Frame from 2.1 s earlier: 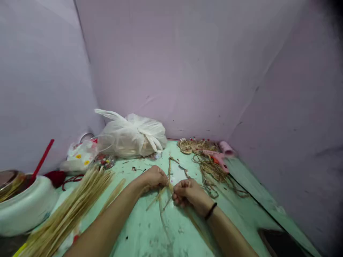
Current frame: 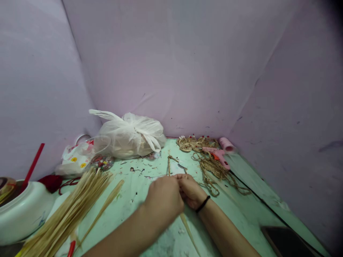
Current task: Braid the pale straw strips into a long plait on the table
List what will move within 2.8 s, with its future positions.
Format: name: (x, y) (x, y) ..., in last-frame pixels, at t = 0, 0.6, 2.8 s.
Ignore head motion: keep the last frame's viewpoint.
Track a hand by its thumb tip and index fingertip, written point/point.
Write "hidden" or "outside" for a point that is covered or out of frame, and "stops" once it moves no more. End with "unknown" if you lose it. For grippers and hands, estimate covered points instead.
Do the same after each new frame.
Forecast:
pale straw plait: (169, 170) (168, 180) (169, 169)

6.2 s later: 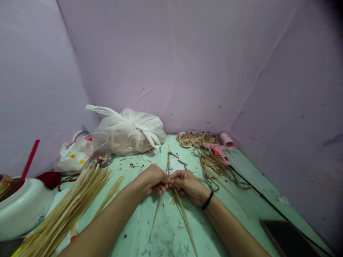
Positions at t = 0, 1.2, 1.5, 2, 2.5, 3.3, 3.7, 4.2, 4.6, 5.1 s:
pale straw strip: (107, 198) (107, 198) (107, 198) (107, 198) (103, 203) (143, 206) (146, 208) (149, 212) (151, 211) (165, 215)
pale straw strip: (113, 193) (113, 193) (113, 193) (113, 193) (107, 197) (128, 183) stops
left hand: (171, 183)/(170, 185) (166, 183)/(165, 184) (165, 185)/(165, 187) (126, 177)/(128, 179) (114, 180)/(117, 179) (162, 183)/(161, 185) (164, 183)/(162, 187) (167, 182)/(165, 187) (165, 184)/(164, 186) (172, 184)/(163, 183)

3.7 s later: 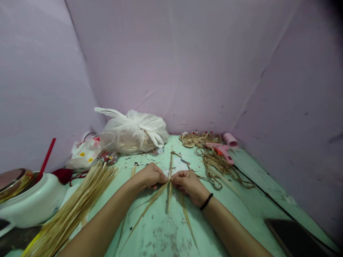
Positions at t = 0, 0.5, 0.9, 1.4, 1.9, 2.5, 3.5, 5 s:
pale straw strip: (150, 203) (153, 207) (155, 206) (168, 210) (176, 211) (198, 204) (189, 204) (190, 211)
left hand: (168, 181)/(165, 184) (170, 180)/(168, 184) (168, 181)/(167, 183) (175, 182)/(167, 181) (178, 182)/(168, 181) (175, 180)/(168, 183) (172, 183)/(168, 183) (169, 181)/(169, 183)

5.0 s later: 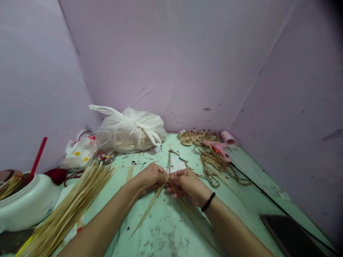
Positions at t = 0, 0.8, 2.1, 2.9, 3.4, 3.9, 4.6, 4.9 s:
right hand: (168, 180)/(169, 182) (172, 184)/(172, 185) (171, 193)/(171, 200) (170, 185)/(172, 187) (171, 187)/(171, 185) (170, 189)/(170, 189) (171, 194)/(168, 198) unknown

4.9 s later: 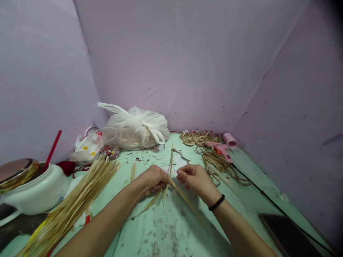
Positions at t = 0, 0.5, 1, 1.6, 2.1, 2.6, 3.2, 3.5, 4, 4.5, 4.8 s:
pale straw strip: (133, 174) (133, 174) (133, 174) (133, 174) (133, 174) (133, 174) (133, 174) (133, 174) (133, 174) (129, 195) (132, 195)
left hand: (171, 182)/(165, 182) (166, 186)/(166, 191) (173, 192)/(171, 195) (171, 181)/(171, 185) (169, 186)/(166, 187) (169, 186)/(167, 187) (169, 185)/(169, 186) (167, 187)/(167, 189) (117, 160)/(118, 163) (130, 166)/(129, 165) (145, 171)/(145, 173)

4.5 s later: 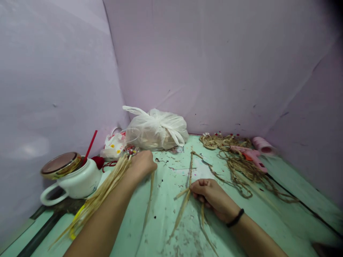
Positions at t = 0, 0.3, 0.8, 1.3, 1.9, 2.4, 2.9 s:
pale straw strip: (151, 193) (154, 194) (167, 212) (168, 213) (192, 222) (215, 222) (211, 222)
left hand: (151, 165)/(150, 164) (166, 171)/(166, 173) (185, 192)/(186, 192) (184, 190)/(185, 191) (189, 191)/(190, 194) (198, 191)/(193, 190) (192, 191)/(189, 190)

